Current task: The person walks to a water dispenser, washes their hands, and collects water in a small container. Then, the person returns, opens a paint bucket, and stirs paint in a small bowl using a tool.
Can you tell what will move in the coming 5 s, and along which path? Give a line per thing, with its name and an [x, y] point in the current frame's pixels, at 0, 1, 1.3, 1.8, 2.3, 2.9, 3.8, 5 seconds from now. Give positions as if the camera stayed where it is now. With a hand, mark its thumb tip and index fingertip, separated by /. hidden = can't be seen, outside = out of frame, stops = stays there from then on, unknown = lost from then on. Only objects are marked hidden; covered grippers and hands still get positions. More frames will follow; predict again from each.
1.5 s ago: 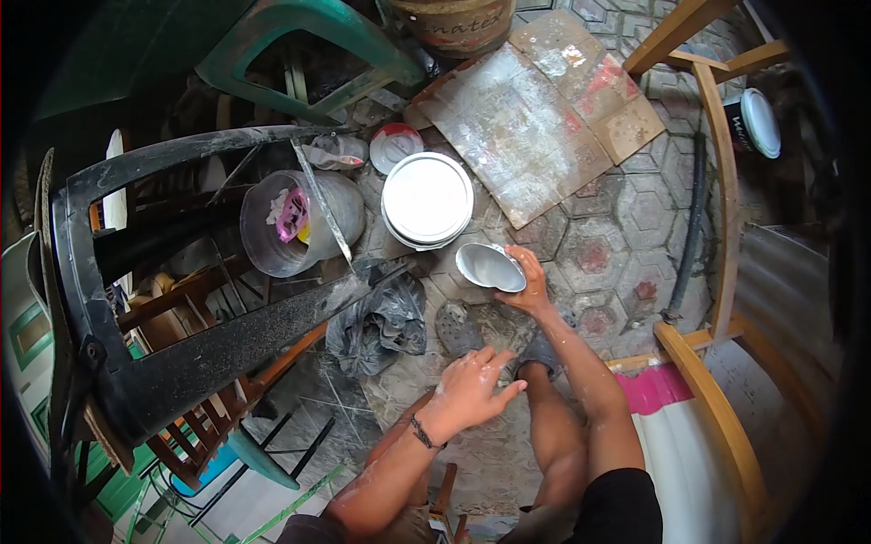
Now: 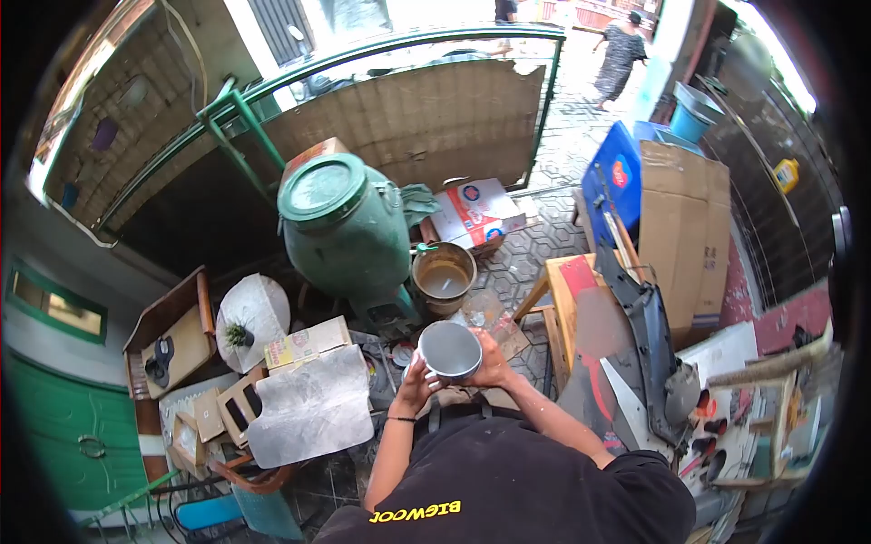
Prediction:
small white plastic container: [449, 350] [435, 265] [441, 272] [435, 266] [429, 259] stops
left hand: [422, 359]/[431, 348] [431, 270]/[420, 280] [439, 277]/[433, 286] [432, 272]/[434, 276] [419, 263]/[426, 267] stops
right hand: [454, 376]/[462, 332] [461, 207]/[462, 206] [451, 216]/[452, 217] [435, 242]/[430, 237] [436, 241]/[434, 237] [448, 236]/[445, 233] [479, 292]/[481, 288] [480, 293]/[482, 291]

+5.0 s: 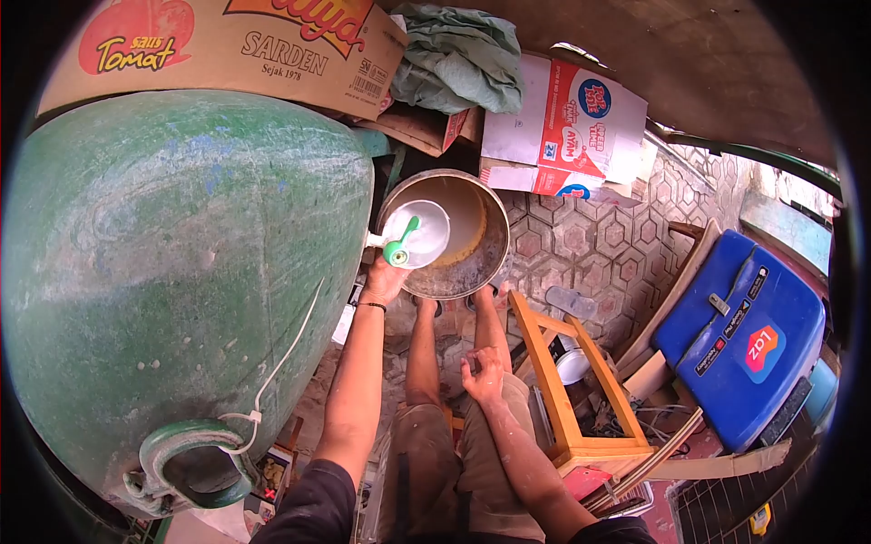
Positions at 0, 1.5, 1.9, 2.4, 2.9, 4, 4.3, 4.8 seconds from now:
right hand: [467, 361]/[472, 358] [469, 359]/[474, 355] [474, 354]/[476, 350] [481, 344]/[480, 341] [481, 232]/[476, 219] [442, 241]/[427, 229] [440, 251]/[425, 223] [441, 244]/[427, 219]

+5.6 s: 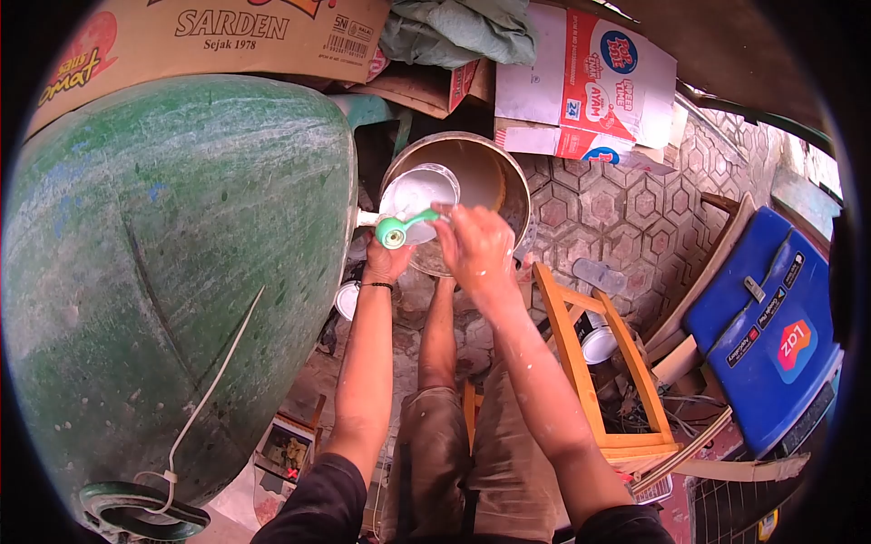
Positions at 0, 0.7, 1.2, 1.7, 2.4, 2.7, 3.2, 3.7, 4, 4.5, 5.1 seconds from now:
small white plastic container: [419, 201] [417, 189] [422, 196] [416, 202] [427, 254] [446, 309] [440, 387] [411, 351] [422, 322] [426, 313] [426, 313]
left hand: [373, 233]/[399, 205] [373, 226]/[398, 203] [374, 219]/[399, 199] [375, 227]/[404, 199] [390, 270]/[413, 237] [411, 325]/[435, 289] [416, 394]/[432, 364] [396, 359]/[406, 334] [406, 329]/[414, 311] [406, 309]/[413, 295] [373, 337]/[378, 333]
right hand: [437, 227]/[442, 211] [416, 206]/[399, 185] [444, 223]/[420, 196] [449, 267]/[440, 241] [468, 362]/[479, 347] [461, 397]/[470, 386] [473, 381]/[468, 370] [432, 344]/[430, 338] [440, 317]/[438, 311] [457, 302]/[456, 296] [376, 303]/[379, 297]

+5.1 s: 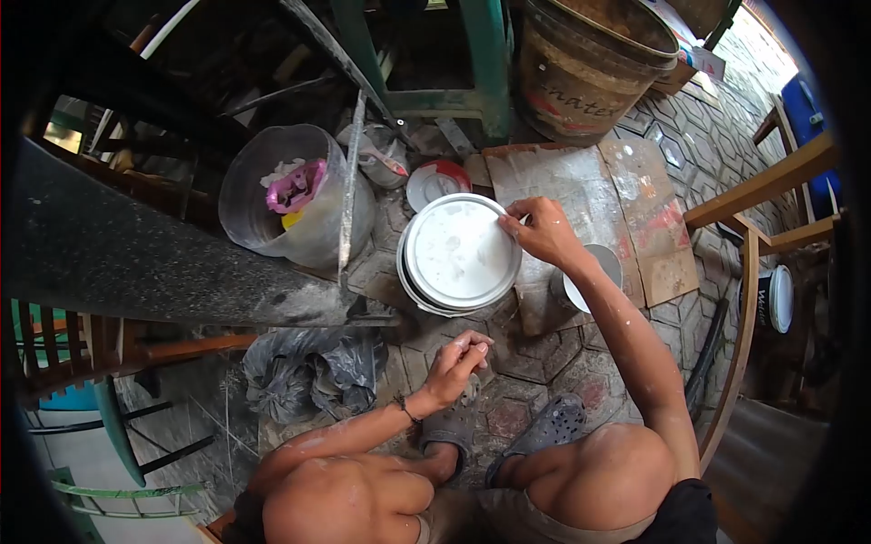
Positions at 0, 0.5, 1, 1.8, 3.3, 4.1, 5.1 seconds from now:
black and white paint bucket: [456, 261] [456, 261] [456, 261] [453, 261] [507, 353] [590, 389] [606, 388]
round white paint bucket lid: [463, 250] [504, 183] [601, 178] [640, 242] stops
left hand: [484, 346]/[493, 345] [506, 359]/[507, 359] [513, 360]/[513, 361] [454, 330]/[427, 306] [429, 361]/[454, 347] [533, 394]/[539, 357] [545, 398]/[551, 366]
right hand: [506, 219]/[510, 216] [549, 179]/[557, 173] [621, 195]/[619, 189] [523, 290]/[523, 291] [580, 355]/[555, 323] [627, 424]/[607, 384] [633, 429]/[627, 390]

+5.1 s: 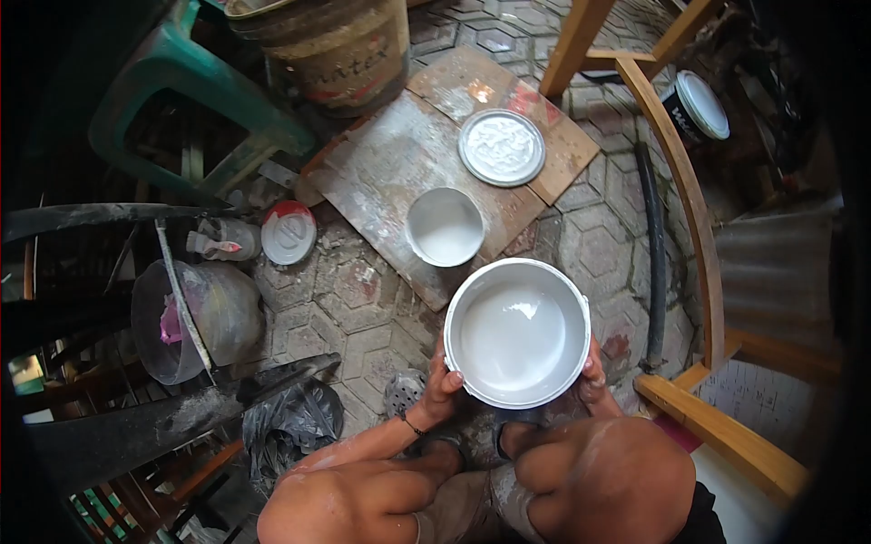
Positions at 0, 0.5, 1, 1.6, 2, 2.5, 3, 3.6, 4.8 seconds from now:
black and white paint bucket: [517, 333] [498, 307] [496, 299] [494, 298] [493, 293] [493, 294] [494, 293] [502, 291] [505, 298]
left hand: [457, 375]/[465, 331] [427, 340]/[454, 313] [413, 319]/[459, 303] [411, 312]/[465, 307] [410, 309]/[467, 306] [413, 308]/[471, 306] [417, 311]/[469, 306] [441, 324]/[461, 306] [453, 341]/[453, 300]
right hand: [583, 356]/[566, 309] [580, 303]/[564, 280] [574, 279]/[565, 265] [560, 293]/[564, 259] [558, 286]/[561, 252] [557, 283]/[563, 251] [562, 289]/[567, 249] [570, 314]/[569, 259] [570, 339]/[566, 278]

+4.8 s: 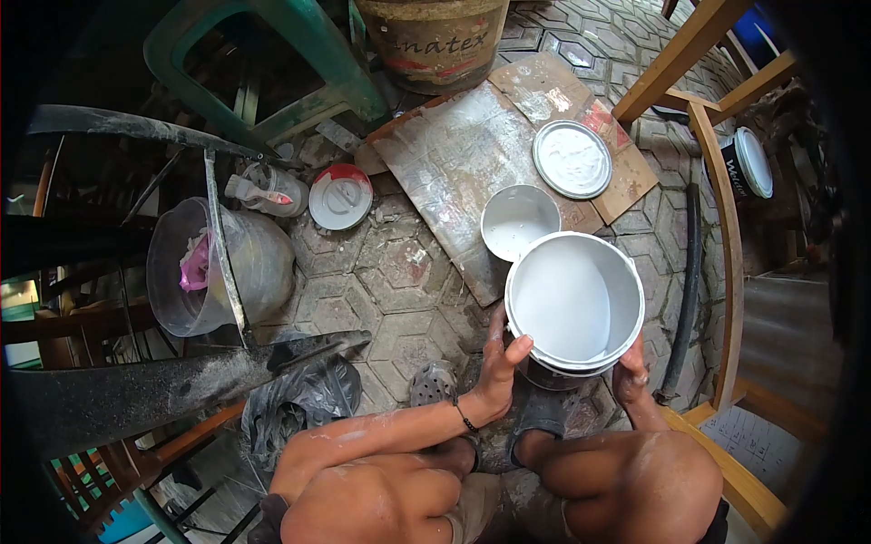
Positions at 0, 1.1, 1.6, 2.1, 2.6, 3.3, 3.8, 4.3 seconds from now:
black and white paint bucket: [573, 306] [556, 329] [548, 333] [481, 331] [380, 282] [354, 262] [358, 266] [361, 271]
left hand: [528, 339]/[520, 298] [502, 356]/[504, 316] [494, 364]/[501, 327] [418, 368]/[442, 341] [328, 332]/[352, 301] [306, 321]/[325, 285] [301, 321]/[323, 284] [427, 340]/[461, 338]
right hand: [625, 355]/[622, 298] [583, 386]/[594, 332] [580, 394]/[599, 334] [527, 379]/[542, 312] [438, 307]/[438, 241] [412, 274]/[398, 222] [414, 293]/[414, 247] [602, 207]/[596, 213]

